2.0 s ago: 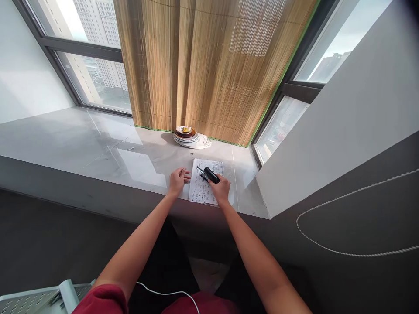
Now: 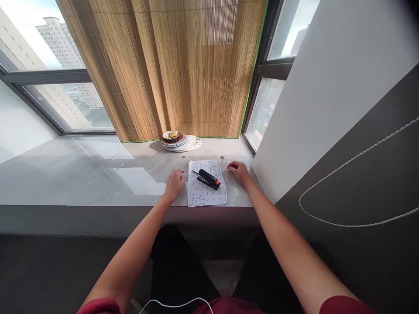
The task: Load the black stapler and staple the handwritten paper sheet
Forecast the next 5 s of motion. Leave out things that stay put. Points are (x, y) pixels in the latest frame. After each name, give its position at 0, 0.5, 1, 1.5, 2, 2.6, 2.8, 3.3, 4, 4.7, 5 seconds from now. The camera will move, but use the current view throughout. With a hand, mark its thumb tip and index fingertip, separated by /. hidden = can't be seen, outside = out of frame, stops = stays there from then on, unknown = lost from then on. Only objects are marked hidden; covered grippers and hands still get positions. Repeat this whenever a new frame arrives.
black stapler: (208, 179) (208, 179) (208, 179) (211, 173) (210, 174) (211, 174) (215, 171) (217, 171) (211, 178) (236, 170) (232, 174)
small strip of staples: (183, 158) (187, 161) (191, 165) hidden hidden hidden hidden hidden hidden hidden hidden
left hand: (183, 174)/(186, 171) (186, 162)/(190, 160) (188, 167)/(192, 167) (198, 173)/(198, 171) (201, 176)/(201, 175) (201, 177)/(201, 176) (201, 176)/(202, 174) (202, 176)/(200, 174) (202, 179)/(200, 174) (202, 180)/(202, 178) (202, 181)/(202, 179)
right hand: (230, 167)/(227, 167) (229, 167)/(227, 168) (217, 170)/(213, 169) (215, 175)/(211, 167) (216, 176)/(210, 169) (216, 175)/(211, 168) (220, 170)/(216, 165) (221, 169)/(217, 165) (214, 178)/(211, 171) (239, 167)/(238, 164) (235, 171)/(232, 168)

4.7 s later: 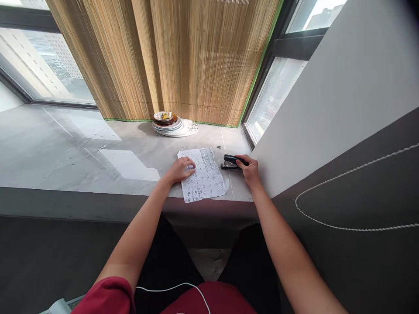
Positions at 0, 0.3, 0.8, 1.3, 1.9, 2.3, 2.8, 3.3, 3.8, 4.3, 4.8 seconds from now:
black stapler: (232, 162) (228, 166) (225, 167) (220, 169) (219, 168) (218, 168) (218, 169) (217, 170) (218, 168) (226, 162) (191, 159)
left hand: (195, 171)/(195, 169) (195, 171)/(195, 169) (194, 170)/(194, 168) (195, 176)/(205, 176) (195, 178)/(210, 177) (195, 178)/(210, 177) (195, 178)/(211, 177) (196, 179)/(210, 177) (195, 178)/(207, 180) (186, 169)/(196, 169) (155, 164)/(149, 158)
right hand: (236, 160)/(235, 156) (232, 164)/(229, 160) (228, 167)/(225, 163) (221, 171)/(215, 164) (221, 170)/(213, 163) (221, 171)/(212, 165) (220, 172)/(211, 165) (220, 172)/(210, 168) (221, 172)/(211, 163) (226, 165)/(229, 162) (193, 165)/(194, 161)

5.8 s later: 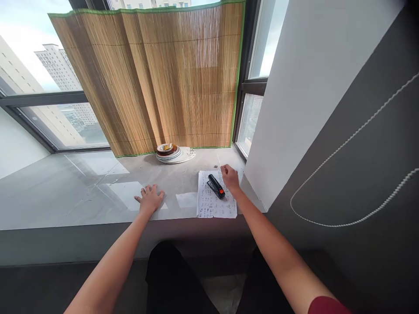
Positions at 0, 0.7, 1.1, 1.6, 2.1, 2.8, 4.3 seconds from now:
black stapler: (216, 186) (216, 186) (216, 186) (216, 186) (216, 186) (216, 186) (207, 186)
left hand: (161, 190)/(156, 186) (161, 190)/(157, 186) (156, 190)/(157, 186) (156, 190)/(157, 186) (156, 191)/(157, 186) (191, 195)/(192, 186) (191, 197)/(192, 189)
right hand: (222, 168)/(219, 171) (206, 172)/(210, 166) (179, 173)/(184, 166) (175, 174)/(181, 164) (196, 173)/(202, 165) (197, 171)/(198, 168) (211, 189)/(211, 180)

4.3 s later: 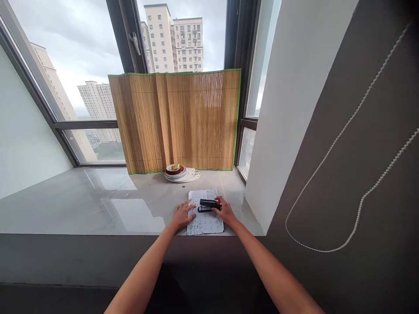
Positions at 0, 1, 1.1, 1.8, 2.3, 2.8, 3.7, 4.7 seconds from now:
black stapler: (209, 206) (208, 206) (208, 206) (200, 209) (198, 210) (206, 203) (209, 208) (209, 208)
small strip of staples: hidden hidden hidden hidden hidden hidden (214, 202) (224, 186)
left hand: (194, 215)/(196, 208) (196, 215)/(192, 203) (196, 215)/(192, 203) (179, 204)/(187, 197) (187, 206)/(191, 201) (191, 207)/(191, 201) (198, 205)/(197, 203) (181, 211)/(175, 208)
right hand: (214, 208)/(214, 200) (221, 200)/(219, 203) (217, 201)/(216, 200) (205, 215)/(199, 214) (204, 218)/(197, 219) (205, 204)/(207, 200) (218, 206)/(217, 203) (229, 196)/(229, 197)

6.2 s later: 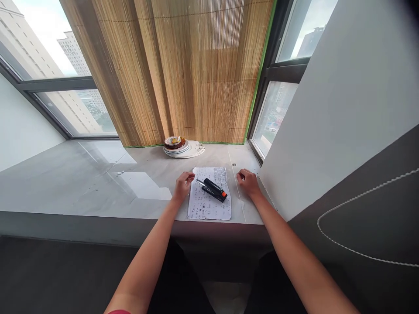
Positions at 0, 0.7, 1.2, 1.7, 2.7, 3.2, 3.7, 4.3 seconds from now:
black stapler: (214, 189) (214, 188) (216, 188) (224, 183) (212, 192) (212, 188) (240, 191) (236, 188)
handwritten paper sheet: (209, 194) (209, 194) (209, 194) (209, 194) (209, 194) (209, 194) (240, 198) (232, 194)
left hand: (193, 178)/(195, 177) (201, 184)/(202, 183) (203, 186)/(204, 184) (201, 185)/(205, 182) (202, 190)/(201, 188) (189, 178)/(190, 178) (189, 180)/(191, 179) (170, 184)/(170, 178)
right hand: (238, 175)/(240, 180) (216, 191)/(212, 183) (218, 190)/(214, 183) (224, 183)/(221, 177) (215, 194)/(210, 185) (213, 191)/(210, 182) (242, 193)/(240, 185) (228, 173)/(228, 166)

